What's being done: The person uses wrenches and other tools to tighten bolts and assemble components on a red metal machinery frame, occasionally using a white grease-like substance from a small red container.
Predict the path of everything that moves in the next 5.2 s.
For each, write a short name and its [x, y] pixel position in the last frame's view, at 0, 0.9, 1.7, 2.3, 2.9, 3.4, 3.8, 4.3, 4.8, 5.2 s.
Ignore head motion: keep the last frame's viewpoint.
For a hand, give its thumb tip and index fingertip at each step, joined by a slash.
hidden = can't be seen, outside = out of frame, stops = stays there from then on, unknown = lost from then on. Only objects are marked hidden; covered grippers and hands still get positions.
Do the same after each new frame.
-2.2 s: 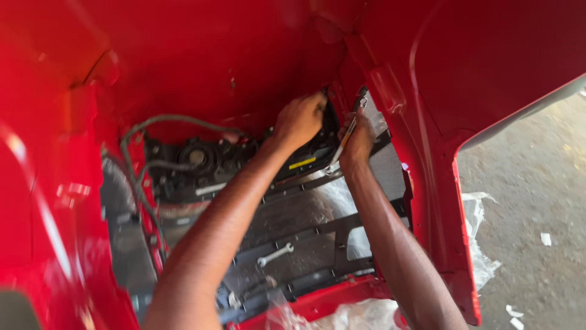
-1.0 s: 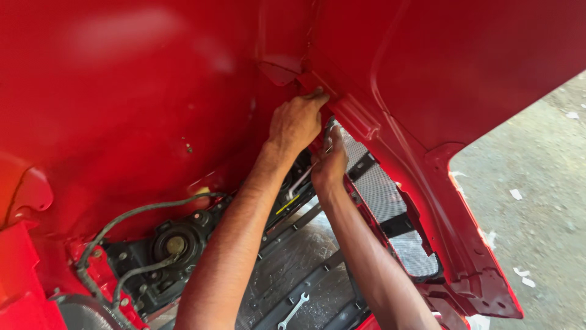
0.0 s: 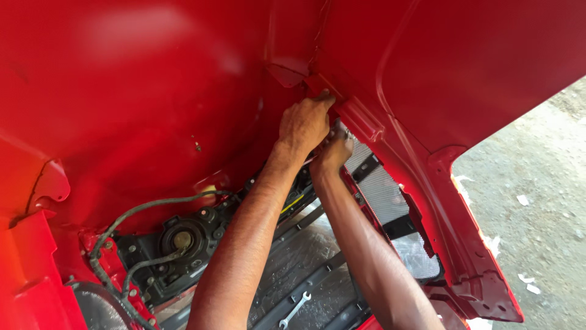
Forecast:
long silver ring wrench with yellow band: hidden hidden [314, 155] [314, 160] [302, 195] [327, 162] [317, 156] [313, 153] [313, 156] [315, 168]
right hand: [340, 123]/[336, 128] [341, 122]/[340, 127] [340, 127]/[336, 130] [340, 123]/[335, 131] [312, 160]/[309, 171] [344, 140]/[330, 141] [336, 138]/[323, 134] [334, 134]/[328, 135] [338, 135]/[329, 137] [342, 143]/[334, 147]

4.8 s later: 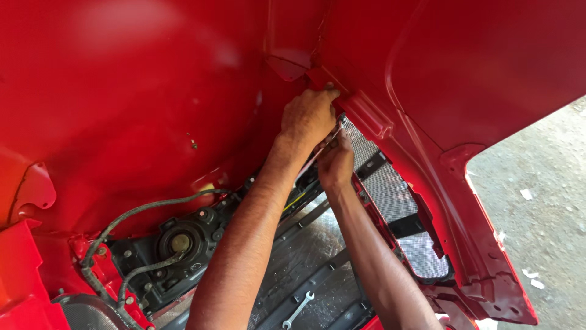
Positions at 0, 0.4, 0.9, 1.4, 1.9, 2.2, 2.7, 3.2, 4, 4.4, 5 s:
long silver ring wrench with yellow band: [318, 152] [319, 164] [321, 153] [320, 154] [320, 155] [319, 156] hidden hidden [374, 312] [402, 312] [386, 289]
left hand: [330, 108]/[337, 93] [330, 108]/[336, 95] [331, 108]/[337, 92] [333, 120]/[339, 95] [337, 116]/[342, 96] [336, 108]/[342, 98] [336, 113]/[343, 94] [336, 111]/[341, 98] [345, 143]/[353, 122] [397, 253]/[401, 249] [416, 242]/[418, 236]
right hand: [343, 131]/[335, 132] [347, 138]/[339, 142] [345, 128]/[335, 132] [333, 132]/[324, 124] [333, 130]/[328, 127] [344, 138]/[332, 142] [339, 132]/[328, 126] [336, 132]/[324, 133] [371, 286]/[362, 291] [401, 296]/[389, 291] [406, 265]/[397, 267]

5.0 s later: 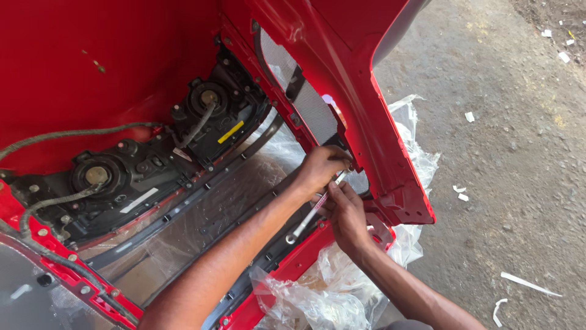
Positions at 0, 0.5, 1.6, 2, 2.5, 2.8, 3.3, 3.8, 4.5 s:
long silver ring wrench with yellow band: [317, 207] [325, 183] [330, 211] [332, 211] [335, 228] [320, 218] [327, 219] [334, 220] [311, 213]
left hand: [348, 163]/[352, 159] [344, 157]/[343, 159] [344, 152]/[354, 152] [342, 154]/[345, 158] [322, 173]/[321, 176] [329, 171]/[329, 170] [333, 170]/[327, 169] [331, 174]/[326, 172] [287, 185]/[293, 183]
right hand: [335, 184]/[328, 187] [338, 175]/[331, 174] [343, 187]/[334, 179] [343, 189]/[330, 181] [335, 214]/[323, 211] [329, 200]/[320, 201] [314, 185]/[307, 177] [335, 203]/[326, 204] [315, 197]/[309, 200]

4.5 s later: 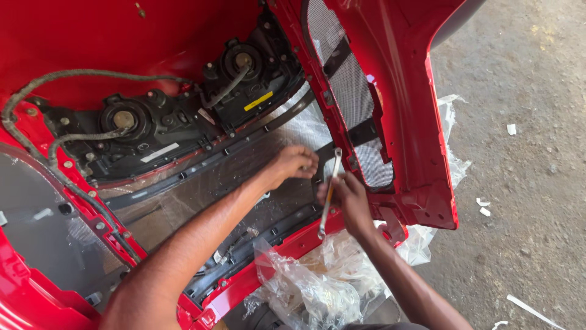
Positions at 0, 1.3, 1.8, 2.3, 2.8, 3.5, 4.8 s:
long silver ring wrench with yellow band: [330, 193] [304, 126] [317, 134] [340, 136] [320, 124] [336, 118] [319, 131]
left hand: [309, 162]/[315, 161] [336, 95]/[322, 96] [334, 96]/[326, 101] [335, 95]/[323, 101] [362, 90]/[353, 92] [365, 91]/[352, 97] [349, 99]/[341, 99]
right hand: [336, 179]/[330, 181] [297, 131]/[289, 131] [313, 143]/[304, 143] [339, 144]/[333, 137] [329, 139]/[323, 129] [314, 124]/[314, 116] [306, 133]/[301, 135]

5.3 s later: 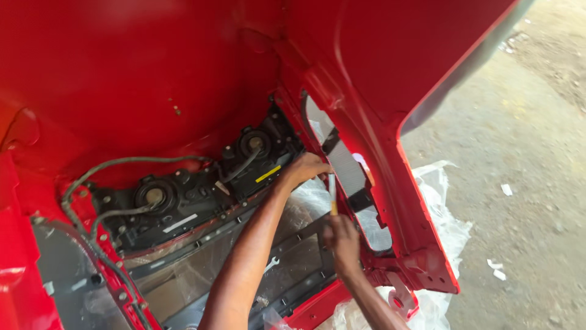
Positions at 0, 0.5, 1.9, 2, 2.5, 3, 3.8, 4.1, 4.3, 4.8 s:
long silver ring wrench with yellow band: [333, 206] [316, 205] [306, 182] [300, 180] [290, 167] [335, 206] [339, 204] [331, 208] [303, 204] [299, 189]
left hand: [330, 168]/[327, 173] [339, 179]/[328, 181] [340, 171]/[330, 176] [339, 172]/[328, 176] [341, 174]/[325, 172] [331, 168]/[327, 172] stops
right hand: [334, 216]/[325, 219] [312, 214]/[305, 210] [290, 189]/[284, 185] [283, 182]/[279, 176] [291, 171]/[281, 167] [337, 217]/[329, 217] [338, 216]/[328, 217] [331, 223]/[322, 226] [297, 209]/[290, 207] [287, 198]/[279, 193]

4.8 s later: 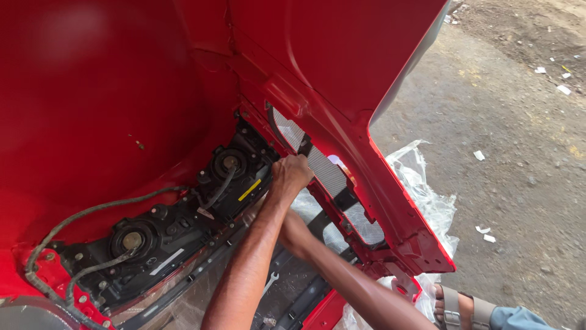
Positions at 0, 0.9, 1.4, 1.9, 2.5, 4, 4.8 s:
long silver ring wrench with yellow band: [279, 199] [266, 175] [328, 200] [293, 206] [262, 199] [298, 270] [288, 266]
right hand: [269, 213]/[259, 208] [254, 177]/[248, 175] [344, 217]/[337, 225] [284, 220]/[278, 222] [262, 204]/[254, 203] [317, 281]/[317, 290] [316, 300]/[304, 276]

